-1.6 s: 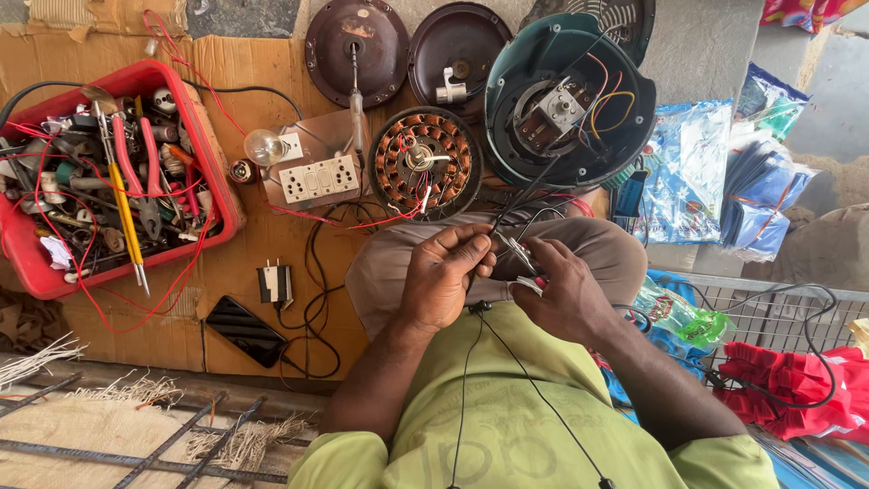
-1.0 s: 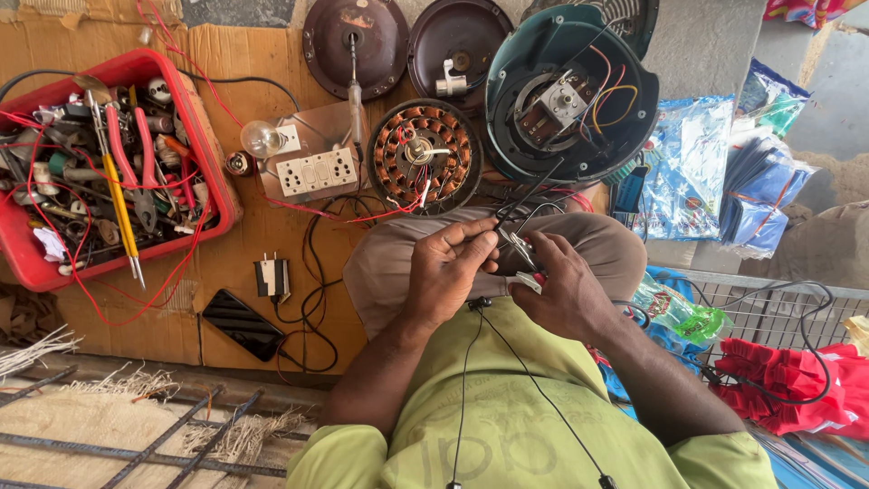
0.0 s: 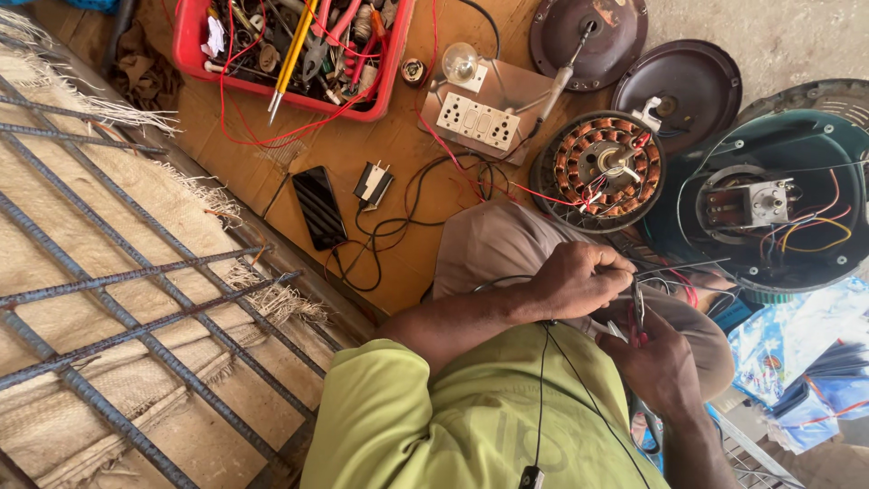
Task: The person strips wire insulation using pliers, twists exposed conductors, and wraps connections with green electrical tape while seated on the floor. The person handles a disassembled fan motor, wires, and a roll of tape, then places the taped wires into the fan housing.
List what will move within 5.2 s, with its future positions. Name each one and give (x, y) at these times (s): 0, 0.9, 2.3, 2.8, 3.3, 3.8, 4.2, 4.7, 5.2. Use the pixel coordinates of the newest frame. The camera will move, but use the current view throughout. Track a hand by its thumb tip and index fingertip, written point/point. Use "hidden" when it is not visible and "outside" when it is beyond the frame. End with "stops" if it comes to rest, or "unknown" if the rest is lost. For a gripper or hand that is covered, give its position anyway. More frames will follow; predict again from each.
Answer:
red-handled wire stripper pliers: (637, 312) (639, 323) (648, 335) (645, 329) (645, 331) (652, 329) (638, 313) (631, 308) (625, 307)
black two-core power cable: (635, 273) (636, 276) (646, 285) (644, 281) (639, 282) (641, 259) (636, 254) (631, 261) (633, 264)
left hand: (628, 278)/(633, 274) (632, 279)/(635, 278) (632, 284)/(644, 281) (630, 281)/(642, 277) (628, 282)/(640, 279) (633, 267)/(645, 248) (625, 267)/(634, 250) (623, 272)/(630, 259) (623, 274)/(632, 263)
right hand: (601, 338)/(615, 309) (615, 343)/(624, 303) (618, 347)/(648, 302) (617, 342)/(652, 297) (619, 345)/(648, 298) (622, 339)/(634, 310) (609, 329)/(639, 281) (605, 327)/(643, 275) (611, 326)/(625, 293)

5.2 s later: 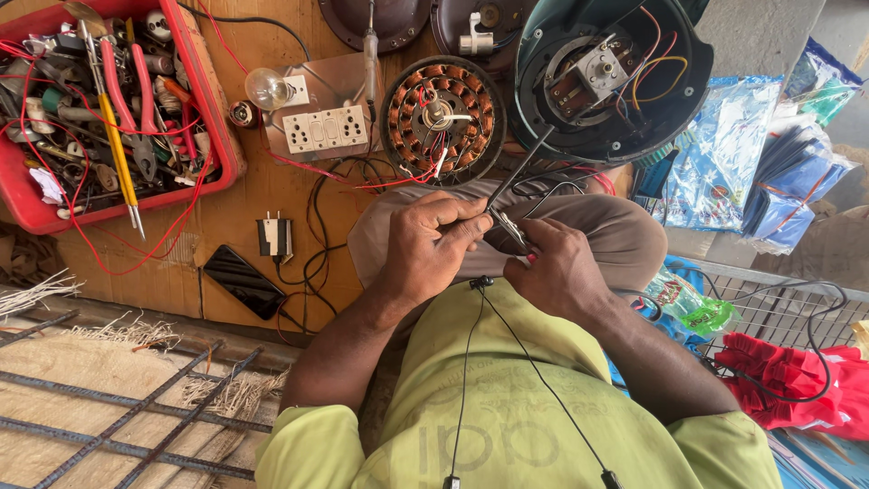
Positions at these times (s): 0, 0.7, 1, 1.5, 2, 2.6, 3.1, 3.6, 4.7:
red-handled wire stripper pliers: (517, 239) (535, 228) (542, 229) (518, 241) (518, 239) (517, 238) (517, 242) (544, 231) (514, 241)
black two-core power cable: (489, 205) (499, 221) (497, 213) (490, 205) (491, 206) (488, 200) (424, 194) (478, 219) (488, 208)
left hand: (485, 220)/(489, 204) (491, 235)/(497, 229) (488, 223)/(494, 209) (481, 216)/(490, 197) (483, 216)/(492, 197) (479, 211)/(486, 192) (422, 211)/(418, 188) (465, 228)/(473, 212) (477, 218)/(487, 203)
right hand: (514, 264)/(512, 225) (519, 280)/(503, 202) (521, 275)/(512, 200) (499, 279)/(496, 221) (502, 277)/(503, 215) (511, 269)/(510, 211) (492, 263)/(488, 224) (507, 271)/(498, 222) (512, 265)/(510, 210)

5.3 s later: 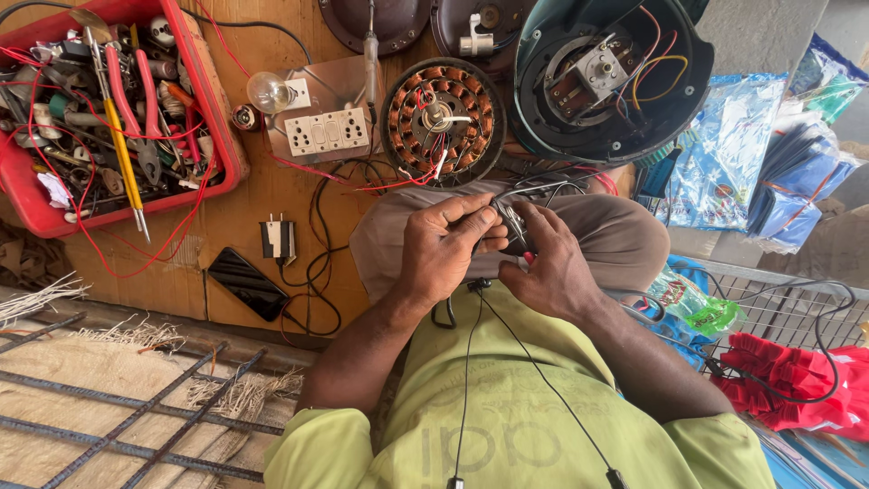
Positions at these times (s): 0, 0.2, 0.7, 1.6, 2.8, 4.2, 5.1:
red-handled wire stripper pliers: (516, 231) (516, 230) (517, 233) (556, 236) (596, 276) stops
black two-core power cable: (494, 200) (494, 199) (493, 201) (503, 215) (473, 244) hidden (516, 247)
left hand: (487, 212)/(493, 197) (487, 212)/(492, 196) (486, 213)/(495, 200) (491, 224)/(503, 232) (476, 253)/(476, 252) (410, 211)/(408, 198) (508, 261)/(514, 243)
right hand: (510, 266)/(518, 197) (509, 267)/(519, 197) (514, 265)/(520, 204) (539, 266)/(529, 187) (505, 265)/(475, 235) (599, 276)/(606, 275) (531, 251)/(521, 226)

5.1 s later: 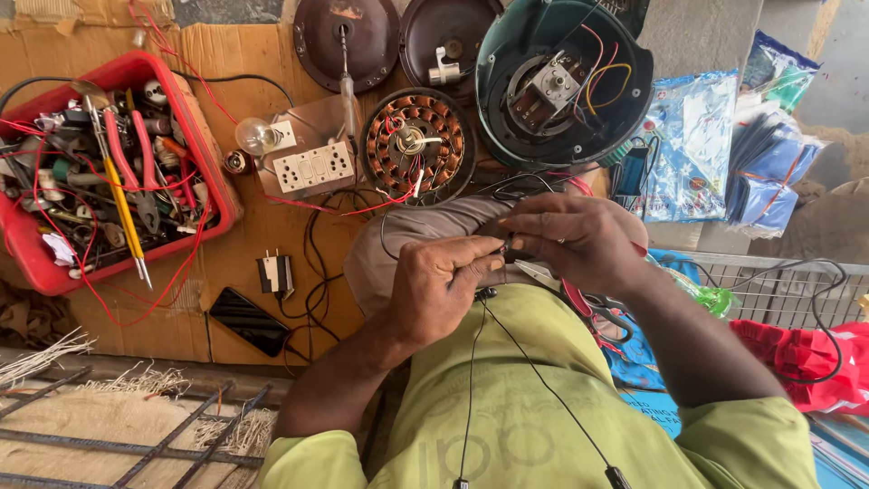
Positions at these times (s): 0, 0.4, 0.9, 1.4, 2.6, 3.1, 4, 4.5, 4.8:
black two-core power cable: (504, 246) (494, 237) (488, 240) (501, 241) (484, 227) (476, 231) (460, 240) (464, 245) (468, 237)
left hand: (497, 258)/(501, 241) (486, 245)/(500, 233) (479, 247)/(484, 233) (481, 242)/(496, 242) (479, 226)/(487, 234) (444, 247)/(450, 256) (449, 255)/(458, 247) (460, 254)/(457, 245) (461, 245)/(474, 241)
right hand: (518, 249)/(507, 227) (508, 242)/(495, 228) (519, 242)/(501, 225) (515, 230)/(502, 234) (497, 223)/(486, 215) (646, 166)/(628, 165) (505, 249)/(495, 230) (481, 255)/(468, 236) (477, 243)/(475, 222)

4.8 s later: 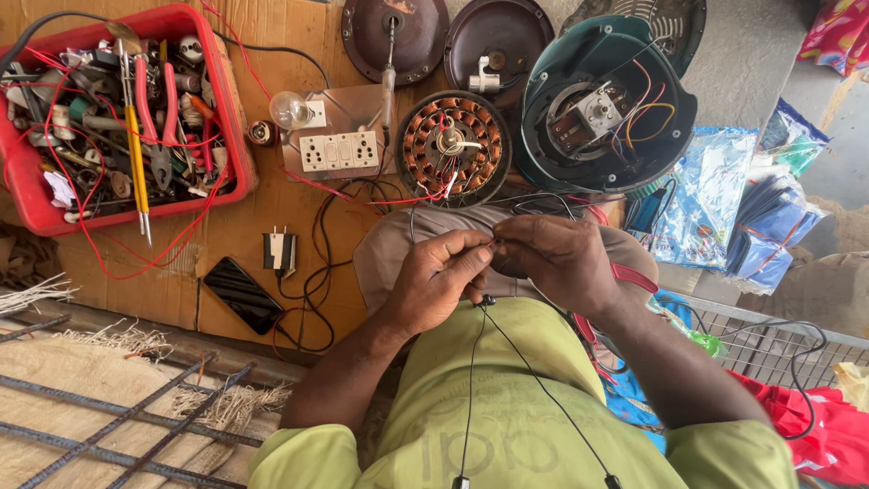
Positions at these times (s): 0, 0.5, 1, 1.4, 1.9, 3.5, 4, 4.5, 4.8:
black two-core power cable: (494, 244) (509, 242) (488, 252) (496, 261) (495, 252) (484, 278) (498, 267) (494, 267) (511, 246)
left hand: (486, 251)/(498, 249) (501, 258)/(513, 257) (477, 270)/(488, 260) (487, 280)/(492, 269) (488, 267)/(492, 248) (478, 295)/(486, 291) (485, 278)/(492, 272) (483, 268)/(492, 259) (513, 257)/(513, 239)
right hand: (502, 252)/(503, 231) (559, 195)/(547, 198) (608, 231)/(596, 218) (536, 227)/(521, 211) (539, 229)/(529, 223) (780, 177)/(777, 179) (522, 272)/(510, 263) (543, 262)/(533, 251) (521, 259)/(522, 245)

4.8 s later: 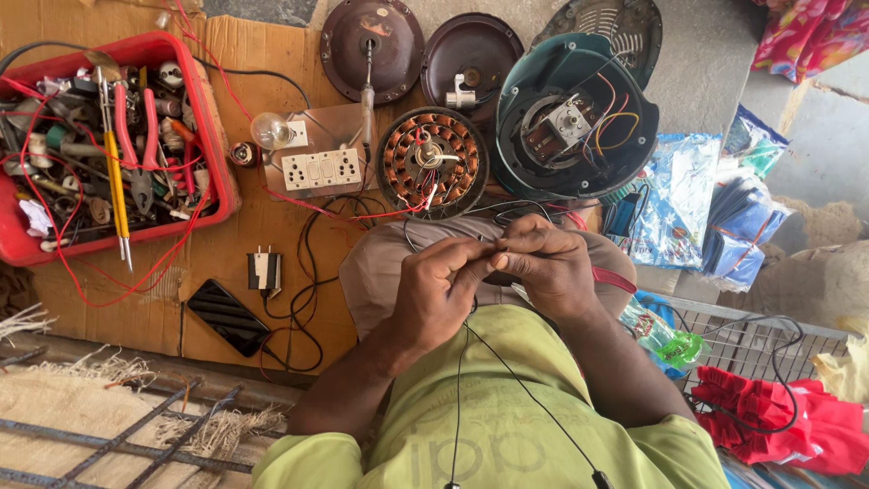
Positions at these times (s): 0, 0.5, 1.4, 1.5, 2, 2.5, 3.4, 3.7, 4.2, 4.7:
red-handled wire stripper pliers: (602, 277) (602, 277) (585, 288) (611, 282) (604, 292) (565, 281) (531, 265) (531, 264) (523, 282) (540, 271)
black two-core power cable: (490, 250) (473, 240) (464, 231) (459, 232) (472, 237) (514, 260) (513, 257) (514, 257) (512, 260) (498, 244)
left hand: (492, 259)/(491, 242) (467, 241)/(474, 232) (455, 235)/(461, 222) (452, 235)/(456, 222) (469, 239)/(473, 233) (511, 260)/(513, 252) (515, 259)/(519, 250) (515, 260)/(518, 251) (508, 264)/(514, 262) (489, 250)/(496, 235)
right hand: (501, 262)/(501, 248) (549, 269)/(549, 254) (611, 301)/(623, 294) (640, 307)/(642, 292) (597, 312)/(606, 276) (544, 297)/(559, 252) (527, 280)/(537, 238) (532, 286)/(532, 242) (525, 316)/(494, 287) (531, 315)/(510, 264)

